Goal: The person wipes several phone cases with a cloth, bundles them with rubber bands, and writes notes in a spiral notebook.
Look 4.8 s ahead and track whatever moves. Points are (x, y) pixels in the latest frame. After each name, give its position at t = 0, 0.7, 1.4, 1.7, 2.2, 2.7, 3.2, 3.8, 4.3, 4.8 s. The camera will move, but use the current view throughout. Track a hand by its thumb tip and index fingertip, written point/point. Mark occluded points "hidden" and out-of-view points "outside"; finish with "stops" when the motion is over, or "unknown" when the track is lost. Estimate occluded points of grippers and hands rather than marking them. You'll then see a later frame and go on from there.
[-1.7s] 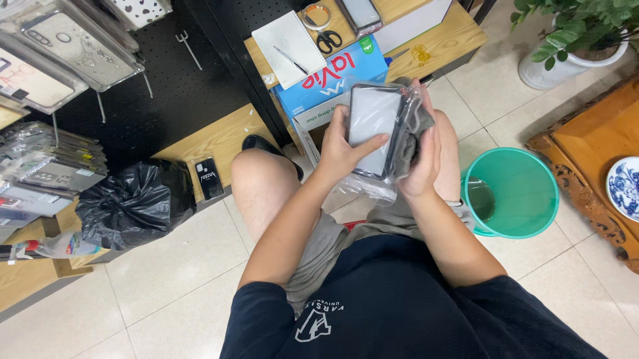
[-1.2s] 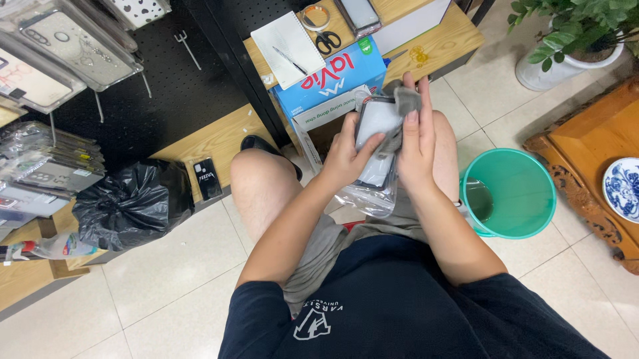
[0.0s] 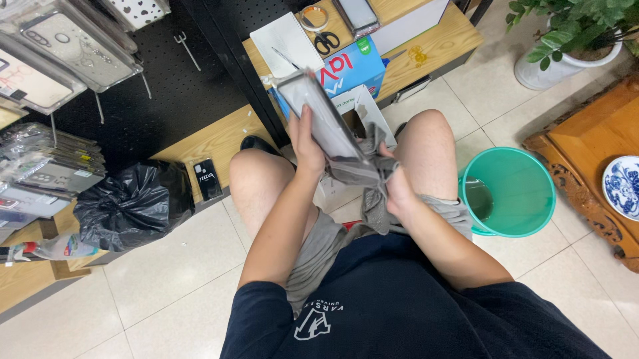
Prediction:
black phone case in clear plastic bag: (321, 120) (347, 120) (370, 140) (352, 125) (340, 124) (340, 134) (335, 136) (336, 142) (350, 143) (360, 147)
gray cloth: (371, 177) (378, 156) (403, 109) (379, 133) (395, 139) (376, 128) (366, 156) (384, 164) (422, 157) (384, 152)
left hand: (306, 103)/(298, 88) (322, 105)/(322, 82) (374, 128)/(368, 113) (353, 116)/(340, 105) (339, 108)/(330, 100) (367, 135)/(378, 122) (366, 150)/(368, 147) (369, 152)/(364, 162) (379, 153)/(392, 146) (377, 151)/(380, 152)
right hand: (373, 140)/(360, 142) (361, 154)/(369, 147) (403, 103)/(408, 75) (372, 121)/(362, 120) (388, 138)/(382, 122) (376, 135)/(364, 100) (365, 183)/(331, 151) (384, 170)/(361, 150) (464, 138)/(419, 135) (377, 160)/(367, 136)

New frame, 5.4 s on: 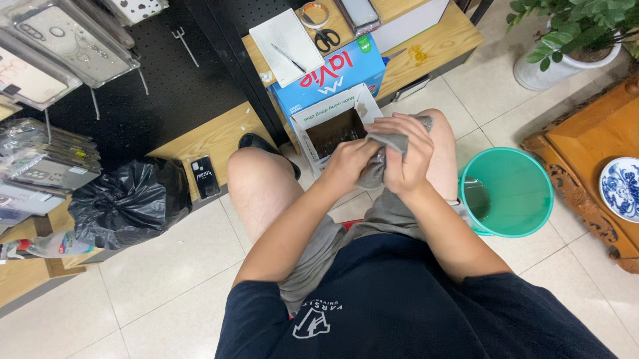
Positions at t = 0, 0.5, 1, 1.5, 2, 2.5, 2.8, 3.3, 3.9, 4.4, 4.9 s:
black phone case in clear plastic bag: (374, 155) (381, 157) (318, 107) (389, 128) (348, 136) (360, 140) (341, 127) (350, 136) (361, 146) (372, 135) (375, 144)
gray cloth: (385, 148) (401, 137) (386, 160) (416, 123) (391, 140) (361, 127) (351, 131) (362, 131) (397, 109) (441, 98) (391, 129)
left hand: (380, 152)/(384, 152) (373, 152)/(387, 148) (302, 115)/(312, 99) (348, 151)/(384, 113) (346, 108)/(348, 93) (354, 115)/(354, 98) (342, 107)/(338, 89) (367, 128)/(362, 96) (365, 153)/(377, 140) (368, 126)/(360, 86) (367, 159)/(377, 158)
right hand: (393, 144)/(368, 133) (403, 136)/(385, 128) (409, 123)/(379, 122) (425, 91)/(415, 86) (403, 97)/(386, 123) (381, 103)/(380, 89) (327, 158)/(347, 102) (348, 144)/(351, 109) (381, 105)/(382, 99) (434, 91)/(453, 78) (399, 115)/(381, 99)

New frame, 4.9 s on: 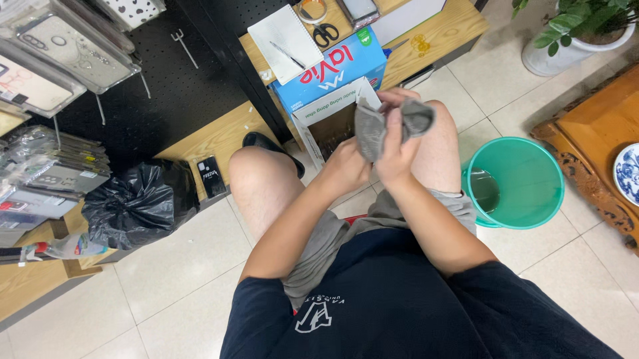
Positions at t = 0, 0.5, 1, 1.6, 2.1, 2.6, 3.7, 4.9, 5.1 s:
black phone case in clear plastic bag: (375, 139) (378, 147) (366, 119) (367, 119) (355, 110) (354, 106) hidden (392, 145) (373, 128)
gray cloth: (389, 124) (433, 89) (392, 121) (398, 112) (406, 119) (390, 120) (381, 134) (421, 103) (423, 109)
left hand: (369, 154)/(379, 152) (382, 146)/(394, 124) (363, 119)/(364, 88) (386, 145)/(371, 85) (354, 130)/(338, 79) (353, 122)/(352, 87) (387, 138)/(381, 89) (369, 152)/(409, 113) (362, 126)/(366, 77)
right hand: (397, 108)/(378, 93) (452, 75)/(411, 86) (399, 106)/(390, 90) (406, 95)/(388, 89) (416, 107)/(389, 90) (400, 110)/(380, 96) (373, 119)/(379, 79) (432, 79)/(409, 88) (439, 93)/(416, 77)

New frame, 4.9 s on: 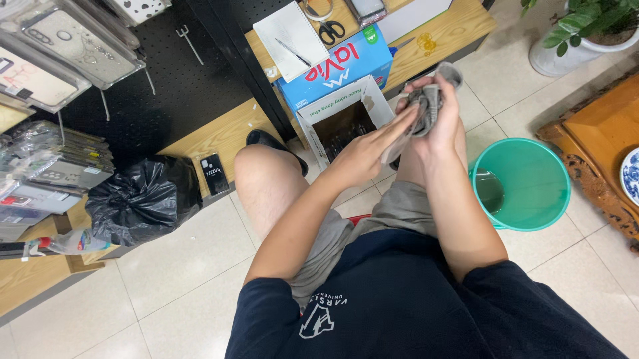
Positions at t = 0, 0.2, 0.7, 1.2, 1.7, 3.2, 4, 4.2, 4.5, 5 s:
black phone case in clear plastic bag: (397, 145) (379, 126) (388, 146) (397, 150) hidden (357, 116) (335, 132) (320, 129) (321, 126) (336, 146)
gray cloth: (427, 102) (431, 108) (410, 108) (436, 97) (389, 122) outside outside outside outside hidden
stack of bagged phone cases: (367, 7) (367, 7) (367, 7) (367, 7) (367, 7) (367, 7) (368, 22) (369, 47) (348, 121) (350, 143)
left hand: (373, 152)/(416, 112) (367, 125)/(372, 75) (386, 144)/(398, 138) (385, 141)/(418, 117) (375, 151)/(385, 137) (355, 125)/(344, 100) (329, 106)/(314, 94) (294, 96)/(287, 87) (298, 98)/(296, 87) (326, 105)/(339, 99)
right hand: (439, 78)/(415, 87) (446, 92)/(423, 76) (414, 93)/(393, 87) (445, 79)/(421, 76) (389, 103)/(375, 91) outside/(413, 7) (373, 39)/(386, 40) (376, 81)/(394, 75) (344, 158)/(368, 153) (342, 204)/(361, 175)

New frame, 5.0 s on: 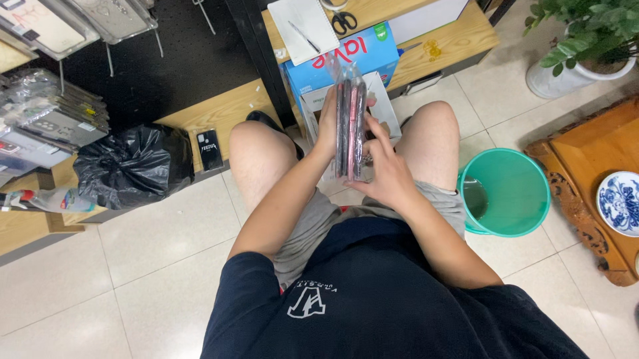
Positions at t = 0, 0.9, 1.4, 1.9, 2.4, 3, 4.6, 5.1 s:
black phone case in clear plastic bag: (342, 128) (355, 131) (368, 133) (367, 138) (348, 117) (352, 118) hidden hidden
stack of bagged phone cases: (355, 128) (368, 131) (379, 133) (378, 135) (357, 108) (359, 109) hidden hidden
left hand: (336, 88)/(349, 85) (337, 102)/(360, 87) (387, 136)/(347, 73) (388, 129)/(370, 66) (343, 86)/(332, 67) (348, 108)/(329, 86) unknown
right hand: (342, 182)/(365, 155) (347, 169)/(373, 146) (360, 160)/(388, 142) (363, 168)/(388, 146) (452, 130)/(424, 116) (432, 120)/(396, 93) (448, 74)/(450, 70) (440, 73)/(442, 73)

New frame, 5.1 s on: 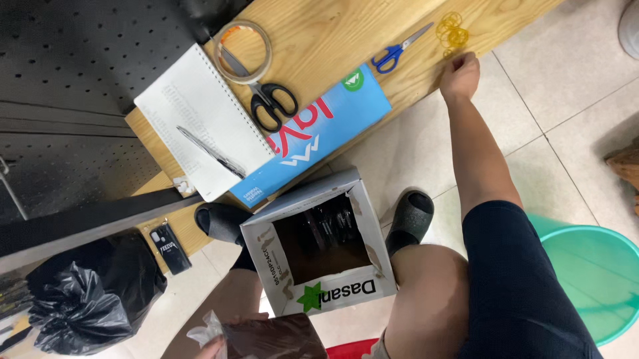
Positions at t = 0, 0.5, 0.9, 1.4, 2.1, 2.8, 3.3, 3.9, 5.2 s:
stack of bagged phone cases: hidden (267, 344) (274, 347) outside outside outside outside outside outside
yellow rubber band: (448, 55) (441, 56) (435, 58) (436, 86) outside outside outside outside hidden
right hand: (453, 65)/(456, 65) (432, 71)/(440, 55) (421, 77)/(425, 62) (433, 88)/(430, 95) outside outside outside outside outside

